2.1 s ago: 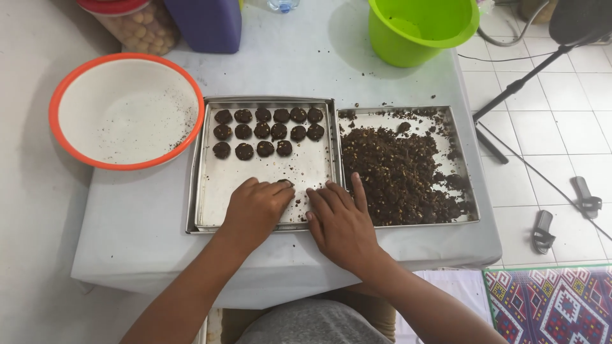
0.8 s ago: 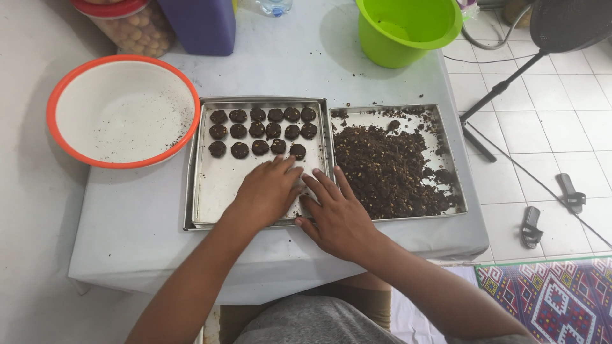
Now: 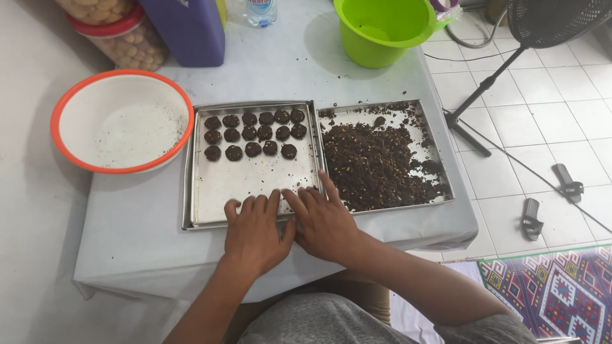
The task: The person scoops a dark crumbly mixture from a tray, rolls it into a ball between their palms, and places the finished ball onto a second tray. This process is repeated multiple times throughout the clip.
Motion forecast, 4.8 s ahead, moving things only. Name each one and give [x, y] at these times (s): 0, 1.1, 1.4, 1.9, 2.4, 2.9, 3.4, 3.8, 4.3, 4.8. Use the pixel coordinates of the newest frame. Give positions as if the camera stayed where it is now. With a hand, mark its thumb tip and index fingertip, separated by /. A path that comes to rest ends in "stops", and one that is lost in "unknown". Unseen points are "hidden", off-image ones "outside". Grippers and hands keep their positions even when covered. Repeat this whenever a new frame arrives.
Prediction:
left hand: [292, 219]/[277, 195] [299, 207]/[283, 182] [297, 200]/[286, 177] [292, 195]/[286, 177] [289, 196]/[284, 177] [287, 195]/[285, 179] [286, 198]/[284, 184] [287, 197]/[286, 193] [282, 191]/[289, 186] [330, 144]/[344, 143]
right hand: [287, 230]/[287, 194] [339, 159]/[338, 141] [395, 143]/[384, 131] [403, 137]/[402, 133] [411, 134]/[406, 135] [411, 136]/[404, 137] [417, 140]/[411, 142] [418, 149]/[404, 147] [424, 123]/[425, 116] [432, 97]/[423, 105]

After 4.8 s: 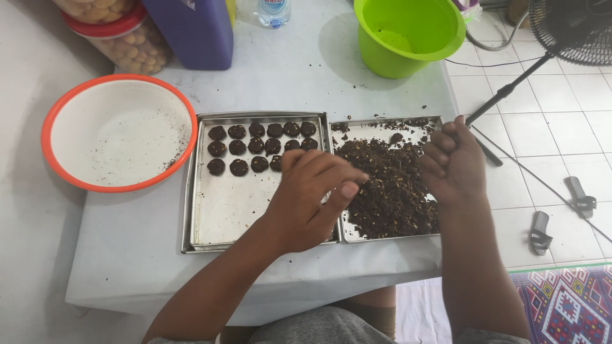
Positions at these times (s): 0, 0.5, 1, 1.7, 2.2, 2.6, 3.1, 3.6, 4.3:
dark chocolate dough ball: hidden hidden hidden [340, 154] [329, 147] [322, 148] [324, 156] [331, 162] hidden
left hand: [352, 188]/[365, 179] [337, 154]/[341, 129] [339, 165]/[338, 146] [342, 161]/[338, 142] [334, 153]/[331, 133] [328, 148]/[328, 137] [335, 159]/[332, 145] [341, 166]/[337, 155] [320, 142]/[320, 123]
right hand: [461, 123]/[450, 132] [369, 104]/[356, 146] [339, 127]/[321, 140] [347, 124]/[315, 134] [342, 128]/[331, 154] [336, 132]/[328, 148] [336, 139]/[337, 162] [375, 143]/[373, 156] [311, 167]/[317, 126]

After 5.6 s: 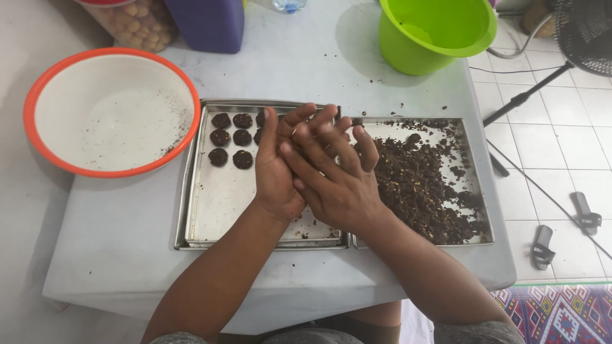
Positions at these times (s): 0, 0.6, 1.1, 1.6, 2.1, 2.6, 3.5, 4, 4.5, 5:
dark chocolate dough ball: hidden hidden hidden hidden [287, 156] [288, 153] hidden hidden hidden [302, 172]
left hand: [266, 110]/[314, 106] [234, 118]/[288, 137] [258, 122]/[312, 101] [240, 120]/[308, 93] [211, 119]/[267, 84] [202, 126]/[266, 79] [245, 120]/[307, 104] [252, 123]/[315, 107] [248, 119]/[299, 110] [254, 119]/[310, 115]
right hand: [296, 174]/[283, 147] [306, 182]/[297, 167] [298, 207]/[293, 150] [308, 203]/[283, 161] [298, 193]/[291, 147] [296, 207]/[290, 151] [312, 186]/[293, 176] [316, 177]/[294, 163] [302, 186]/[288, 165] [320, 175]/[306, 169]

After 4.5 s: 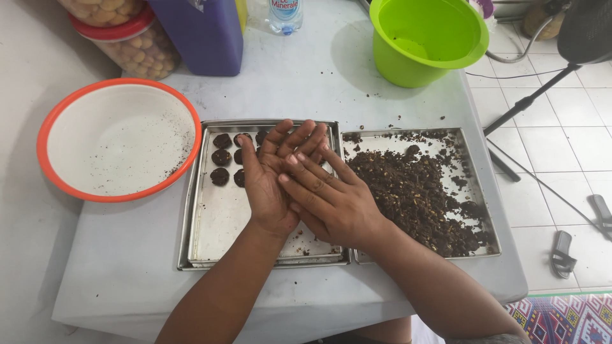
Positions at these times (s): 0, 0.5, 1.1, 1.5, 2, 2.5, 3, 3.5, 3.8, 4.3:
dark chocolate dough ball: hidden [294, 186] [294, 189] [294, 192] [286, 185] [279, 177] [268, 183] [273, 178] stops
left hand: [242, 137]/[289, 126] [246, 136]/[300, 130] [247, 139]/[299, 127] [240, 141]/[297, 127] [228, 145]/[282, 127] [203, 154]/[254, 121] [196, 153]/[247, 115] [215, 154]/[265, 116] [207, 155]/[257, 115] [204, 152]/[257, 114]
right hand: [294, 199]/[279, 179] [311, 188]/[297, 183] [312, 191]/[291, 183] [295, 202]/[289, 180] [288, 233]/[271, 182] [295, 210]/[282, 166] [289, 237]/[267, 188] [292, 245]/[270, 187] [303, 215]/[285, 170] [302, 219]/[285, 173]

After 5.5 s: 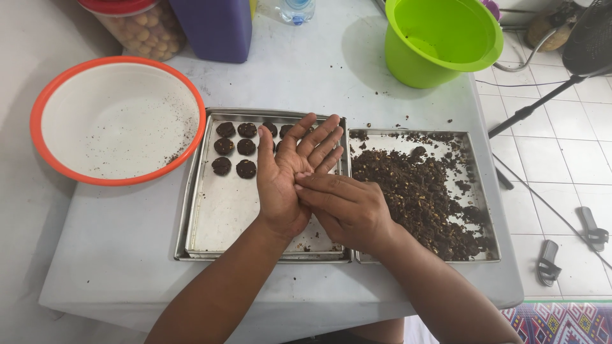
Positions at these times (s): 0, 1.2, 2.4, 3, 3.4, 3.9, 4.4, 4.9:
left hand: [260, 130]/[316, 117] [252, 132]/[309, 113] [236, 131]/[296, 109] [241, 132]/[295, 105] [253, 135]/[310, 116] [255, 130]/[311, 114] [248, 132]/[308, 114] [245, 128]/[294, 156]
right hand: [314, 193]/[299, 196] [302, 194]/[297, 187] [309, 181]/[307, 166] [306, 178]/[306, 167] [309, 185]/[295, 184] [311, 173]/[301, 166] [309, 179]/[306, 162] [303, 187]/[293, 176]

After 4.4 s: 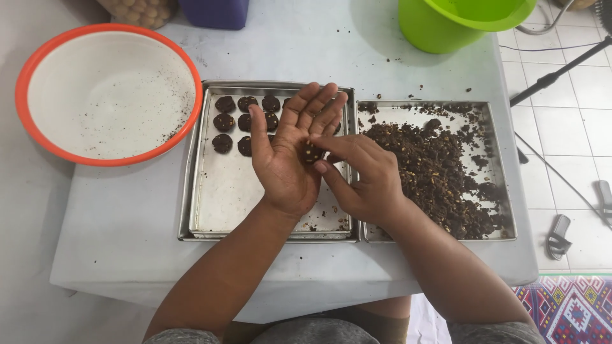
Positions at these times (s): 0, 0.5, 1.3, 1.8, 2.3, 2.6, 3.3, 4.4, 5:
dark chocolate dough ball: [312, 151] [311, 160] [310, 174] [312, 178] [313, 175] [310, 171] [313, 156] hidden hidden
left hand: [251, 110]/[317, 87] [248, 105]/[302, 136] [237, 134]/[341, 156] [237, 144]/[351, 155] [234, 123]/[340, 91] [228, 124]/[326, 82] [240, 118]/[287, 63] [245, 116]/[302, 93] [321, 341]/[325, 339]
right hand: [320, 160]/[315, 142] [312, 169]/[301, 158] [327, 169]/[309, 133] [311, 181]/[307, 172] [330, 168]/[306, 144] [308, 176]/[302, 167] [320, 166]/[327, 142] [338, 139]/[333, 132] [355, 146]/[346, 141]

